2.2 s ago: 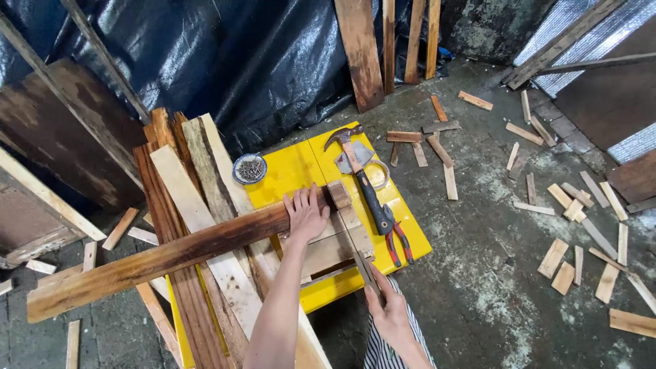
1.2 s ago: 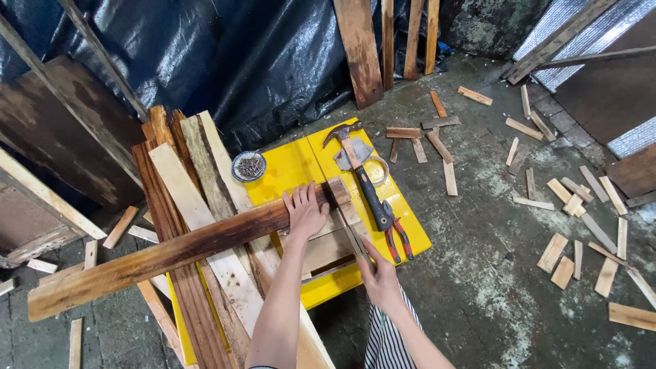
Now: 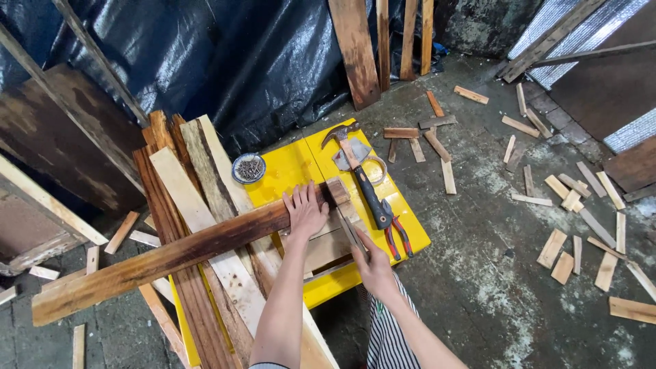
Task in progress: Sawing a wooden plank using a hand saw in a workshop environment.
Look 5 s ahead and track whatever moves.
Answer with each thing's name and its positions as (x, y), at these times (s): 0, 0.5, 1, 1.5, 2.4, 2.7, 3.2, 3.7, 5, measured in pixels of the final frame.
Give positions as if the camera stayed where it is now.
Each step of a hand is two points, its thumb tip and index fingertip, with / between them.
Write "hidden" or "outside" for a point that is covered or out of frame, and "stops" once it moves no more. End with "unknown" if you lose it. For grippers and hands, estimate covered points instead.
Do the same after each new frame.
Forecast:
hand saw: (337, 208) (338, 208) (342, 216) (350, 230) (336, 206) (350, 233) (338, 210) (353, 235) (356, 243)
right hand: (353, 248)/(355, 227) (353, 248)/(355, 227) (359, 254)/(360, 235) (373, 281)/(372, 260) (351, 242)/(354, 222) (371, 283)/(371, 262) (351, 247)/(354, 227) (380, 287)/(377, 266) (391, 310)/(388, 288)

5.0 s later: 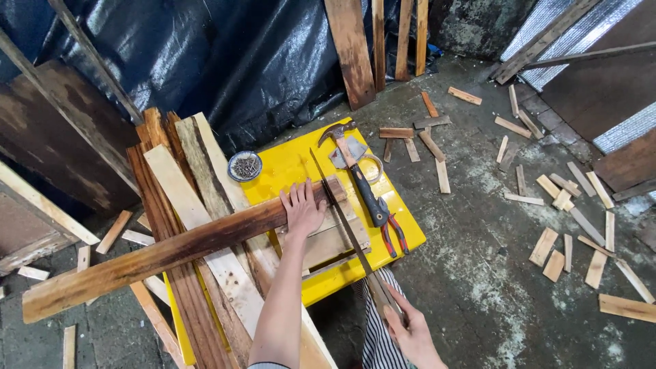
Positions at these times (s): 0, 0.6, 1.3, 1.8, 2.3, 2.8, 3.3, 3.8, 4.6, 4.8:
hand saw: (353, 240) (351, 238) (344, 230) (336, 211) (348, 229) (348, 231) (334, 203) (338, 211) (333, 205) (342, 219)
right hand: (387, 306)/(384, 284) (380, 298)/(380, 275) (362, 275)/(361, 251) (350, 251)/(351, 229) (372, 290)/(374, 268) (373, 283)/(372, 261) (355, 253)/(356, 232) (360, 258)/(358, 236) (351, 243)/(350, 222) (361, 262)/(358, 240)

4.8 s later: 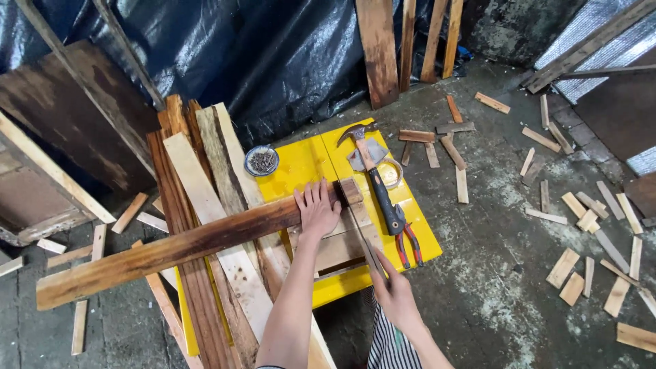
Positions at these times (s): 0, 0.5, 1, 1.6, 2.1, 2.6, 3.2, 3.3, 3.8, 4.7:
hand saw: (358, 225) (348, 208) (365, 234) (366, 242) (355, 222) (349, 206) (358, 224) (349, 209) (363, 237) (350, 211)
right hand: (374, 273)/(372, 248) (367, 254)/(368, 234) (391, 293)/(390, 267) (394, 309)/(393, 284) (373, 269)/(375, 246) (364, 244)/(365, 225) (376, 272)/(376, 248) (363, 247)/(366, 226) (391, 299)/(390, 273) (367, 255)/(368, 233)

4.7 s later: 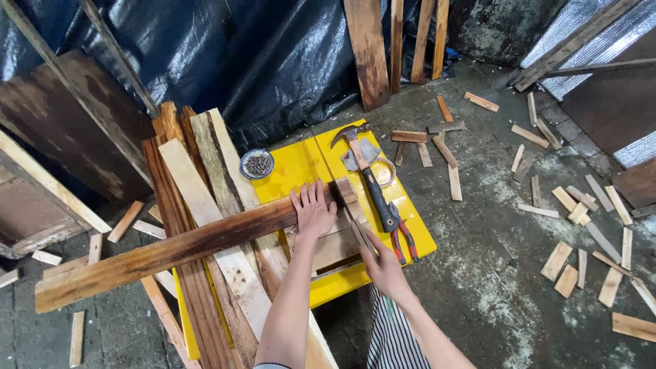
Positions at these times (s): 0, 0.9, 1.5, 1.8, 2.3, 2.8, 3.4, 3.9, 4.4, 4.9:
hand saw: (345, 208) (355, 204) (354, 218) (354, 218) (353, 220) (347, 207) (352, 214) (364, 236) (364, 238) (348, 213)
right hand: (364, 251)/(364, 229) (373, 244)/(374, 226) (377, 264)/(376, 243) (379, 264)/(377, 243) (372, 263)/(370, 243) (365, 245)/(365, 225) (371, 254)/(368, 233) (395, 298)/(393, 273) (391, 297)/(390, 273) (366, 251)/(366, 229)

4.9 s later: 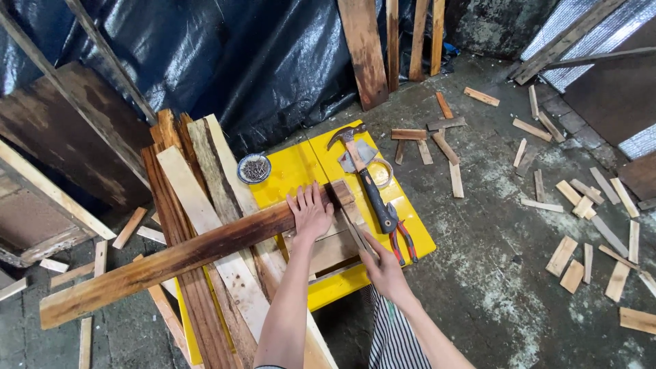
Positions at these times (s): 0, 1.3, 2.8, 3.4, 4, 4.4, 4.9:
hand saw: (344, 215) (345, 213) (361, 240) (356, 234) (350, 224) (354, 228) (364, 242)
right hand: (363, 253)/(362, 232) (359, 251)/(362, 230) (392, 302)/(390, 280) (378, 281)/(376, 259) (367, 266)/(367, 243) (377, 274)/(373, 253) (398, 305)/(398, 282)

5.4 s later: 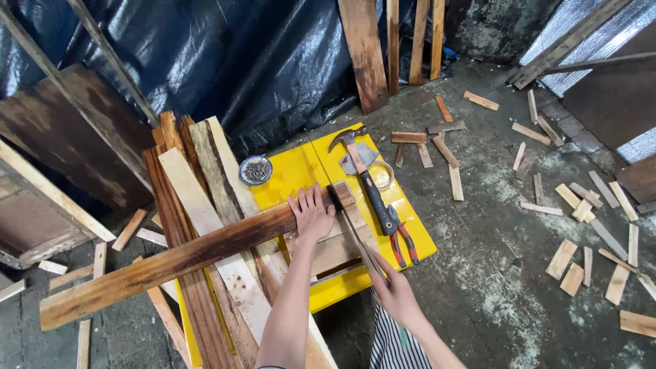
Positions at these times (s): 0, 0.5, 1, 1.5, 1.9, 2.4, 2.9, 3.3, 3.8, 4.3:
hand saw: (356, 233) (343, 209) (359, 238) (365, 249) (348, 223) (349, 220) (374, 249) (379, 234) (363, 236) (361, 240)
right hand: (372, 274)/(369, 252) (357, 243)/(358, 225) (382, 285)/(379, 262) (400, 316)/(395, 292) (362, 257)/(362, 236) (365, 258)/(364, 237) (415, 314)/(410, 286) (409, 307)/(409, 267) (395, 302)/(393, 267) (378, 331)/(389, 271)

